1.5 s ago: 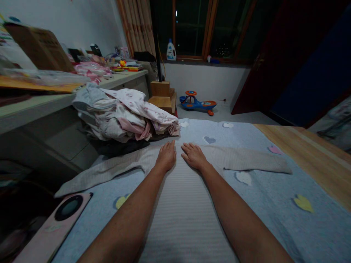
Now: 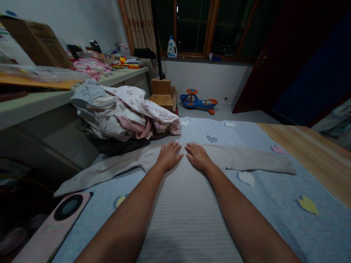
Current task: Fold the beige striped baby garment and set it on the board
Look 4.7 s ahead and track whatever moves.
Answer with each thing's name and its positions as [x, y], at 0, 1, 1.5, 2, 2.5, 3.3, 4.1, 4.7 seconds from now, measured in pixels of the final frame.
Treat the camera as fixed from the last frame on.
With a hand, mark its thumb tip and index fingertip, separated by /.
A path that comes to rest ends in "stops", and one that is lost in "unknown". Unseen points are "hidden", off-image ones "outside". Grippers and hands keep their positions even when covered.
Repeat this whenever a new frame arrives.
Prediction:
right hand: [187, 155]/[184, 148] [194, 149]/[196, 144] [200, 148]/[200, 145] [200, 148]/[202, 146] [192, 152]/[189, 146] [189, 152]/[186, 143] [184, 152]/[188, 143] [192, 150]/[192, 145]

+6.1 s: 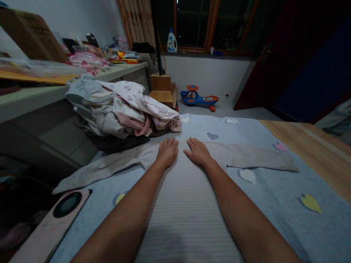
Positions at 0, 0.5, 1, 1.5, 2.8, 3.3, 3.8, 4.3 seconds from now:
right hand: [184, 151]/[187, 141] [190, 147]/[192, 140] [193, 146]/[194, 142] [189, 150]/[187, 145] [189, 150]/[187, 140] [183, 151]/[184, 142] [187, 148]/[192, 139] [192, 147]/[193, 142]

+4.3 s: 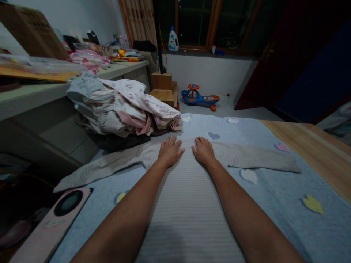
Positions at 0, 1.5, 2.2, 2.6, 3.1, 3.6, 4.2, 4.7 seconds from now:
left hand: [183, 149]/[181, 142] [179, 148]/[180, 141] [179, 148]/[180, 141] [179, 148]/[180, 141] [179, 147]/[176, 140] [179, 148]/[185, 144] [183, 149]/[179, 141] [175, 146]/[175, 139]
right hand: [193, 146]/[195, 142] [188, 149]/[193, 139] [194, 146]/[197, 141] [194, 146]/[197, 139] [196, 145]/[200, 139] [193, 146]/[190, 143] [193, 147]/[196, 138] [188, 149]/[185, 146]

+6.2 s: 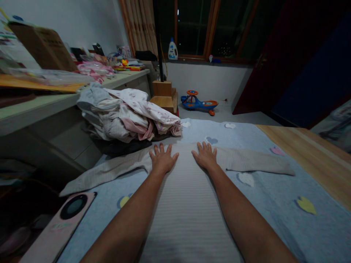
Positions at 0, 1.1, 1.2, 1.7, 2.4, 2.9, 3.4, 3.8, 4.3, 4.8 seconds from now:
beige striped baby garment: [187, 191] [187, 191] [187, 191] [191, 194] [192, 196] [194, 195] [190, 195] stops
left hand: [177, 153]/[170, 145] [175, 154]/[169, 146] [175, 154]/[169, 146] [175, 154]/[169, 146] [175, 154]/[169, 146] [175, 153]/[169, 146] [175, 153]/[169, 146] [174, 153]/[169, 147] [172, 153]/[170, 148] [166, 159]/[169, 155]
right hand: [193, 151]/[198, 144] [204, 153]/[207, 147] [207, 155]/[210, 147] [226, 155]/[222, 150] [222, 158]/[222, 151] [225, 157]/[219, 151] [217, 159]/[216, 152] [218, 159]/[216, 152] [205, 162]/[205, 150] [209, 159]/[210, 151]

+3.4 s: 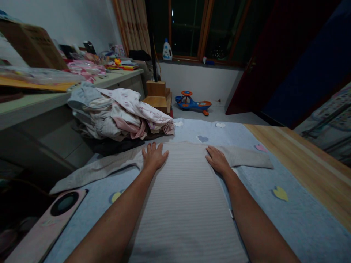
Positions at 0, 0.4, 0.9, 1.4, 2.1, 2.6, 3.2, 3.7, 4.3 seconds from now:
left hand: [167, 151]/[162, 145] [166, 151]/[161, 145] [164, 151]/[162, 146] [158, 157]/[162, 153] [165, 179]/[165, 167] [167, 182]/[171, 174] [178, 226]/[183, 183] [169, 184]/[167, 167] [166, 179]/[163, 164]
right hand: [207, 156]/[206, 149] [208, 156]/[206, 149] [195, 158]/[196, 148] [199, 156]/[201, 148] [190, 170]/[188, 159] [193, 170]/[193, 161] [193, 169]/[193, 161] [194, 169]/[193, 161] [183, 184]/[180, 170]

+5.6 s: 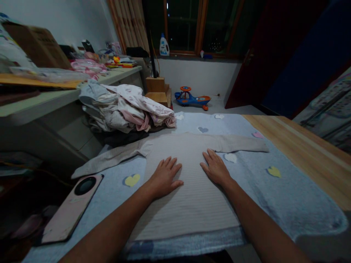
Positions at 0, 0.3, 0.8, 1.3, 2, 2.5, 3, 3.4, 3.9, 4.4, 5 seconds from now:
left hand: [182, 183]/[182, 166] [195, 207]/[198, 181] [175, 184]/[176, 167] [168, 176]/[168, 162] [168, 176]/[167, 163] [167, 175]/[167, 162] [168, 171]/[167, 160] [173, 163]/[171, 153] [173, 146]/[169, 141] [171, 142]/[167, 136] [170, 142]/[167, 137]
right hand: [202, 163]/[203, 153] [202, 163]/[203, 154] [202, 163]/[203, 154] [184, 180]/[182, 165] [196, 173]/[197, 161] [191, 159]/[192, 149] [194, 156]/[198, 147] [194, 156]/[194, 148] [194, 156]/[195, 147] [193, 152]/[194, 148] [196, 144]/[200, 138]

